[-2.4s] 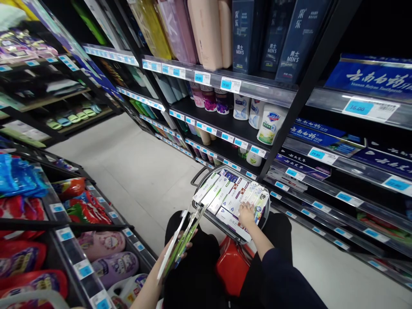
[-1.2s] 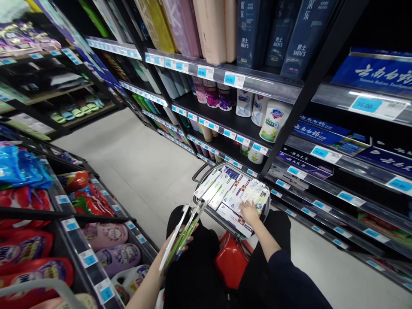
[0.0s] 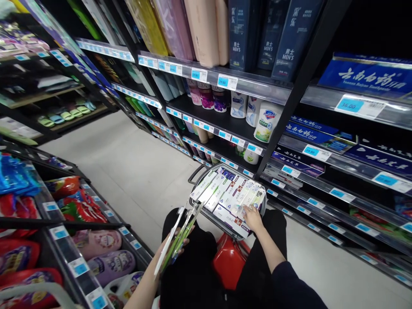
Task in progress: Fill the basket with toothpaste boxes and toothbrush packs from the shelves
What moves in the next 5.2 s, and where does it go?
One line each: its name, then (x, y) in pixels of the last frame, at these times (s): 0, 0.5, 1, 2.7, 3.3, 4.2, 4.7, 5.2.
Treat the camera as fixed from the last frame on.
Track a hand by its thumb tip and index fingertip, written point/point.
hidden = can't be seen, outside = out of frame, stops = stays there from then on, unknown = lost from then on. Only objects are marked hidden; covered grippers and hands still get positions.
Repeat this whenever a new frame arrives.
white toothbrush pack with holographic sticker: (169, 241) (189, 243) (240, 235) hidden (236, 192) (241, 198) (238, 197) (237, 196)
left hand: (179, 232)/(176, 236) (195, 228)/(200, 226) (243, 230)/(245, 238) (183, 230)/(183, 231) (177, 230)/(179, 232) stops
right hand: (245, 214)/(244, 206) (260, 218)/(257, 217) (244, 236)/(243, 236) unknown

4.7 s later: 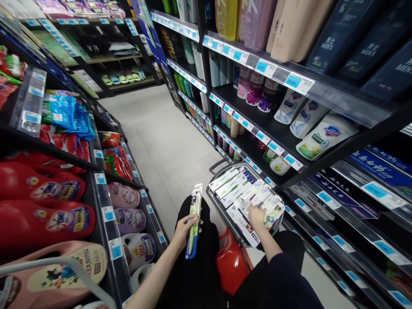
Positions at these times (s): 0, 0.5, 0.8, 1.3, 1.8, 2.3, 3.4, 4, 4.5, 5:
green and blue toothbrush pack: (194, 222) (193, 223) (194, 221) (194, 223) (195, 222) (195, 223) (252, 238) (275, 220) (265, 216) (264, 213)
left hand: (198, 217)/(199, 217) (199, 218)/(199, 217) (199, 217)/(200, 217) (199, 217)/(200, 217) (199, 217)/(200, 217) (200, 217)/(200, 217) (253, 244)/(256, 219) (201, 219)/(195, 210) stops
right hand: (251, 210)/(252, 208) (249, 209)/(249, 205) (259, 218)/(261, 214) (254, 214)/(255, 212) (253, 214)/(254, 212) (251, 214)/(253, 211) (245, 253)/(247, 236) (265, 222)/(266, 225) (263, 217)/(267, 214) (265, 213)/(264, 211)

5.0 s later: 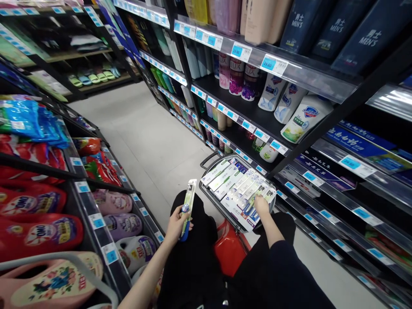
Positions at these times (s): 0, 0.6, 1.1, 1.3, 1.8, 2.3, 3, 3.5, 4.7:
green and blue toothbrush pack: (187, 209) (188, 210) (188, 210) (188, 210) (187, 210) (187, 210) (229, 224) (252, 241) (241, 185)
left hand: (192, 211)/(188, 207) (192, 211)/(189, 207) (192, 211)/(188, 207) (191, 211)/(188, 207) (192, 211)/(188, 207) (193, 210)/(188, 207) (233, 225)/(244, 220) (258, 259)/(257, 239) (240, 186)/(238, 187)
right hand: (257, 199)/(257, 198) (259, 198)/(258, 197) (256, 200)/(258, 197) (260, 197)/(262, 196) (262, 205)/(263, 201) (261, 204)/(262, 200) (274, 238)/(271, 236) (257, 240)/(255, 234) (274, 241)/(275, 236)

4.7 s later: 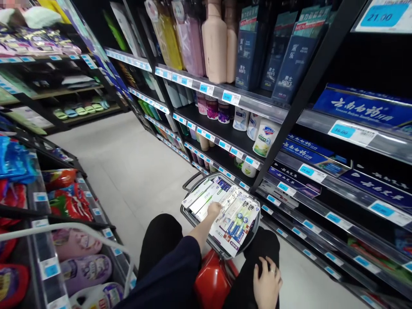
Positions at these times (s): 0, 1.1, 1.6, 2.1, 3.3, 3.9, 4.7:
green and blue toothbrush pack: (224, 204) (227, 204) (228, 202) (228, 201) (240, 218) stops
left hand: (223, 206)/(221, 207) (226, 206)/(228, 198) unknown

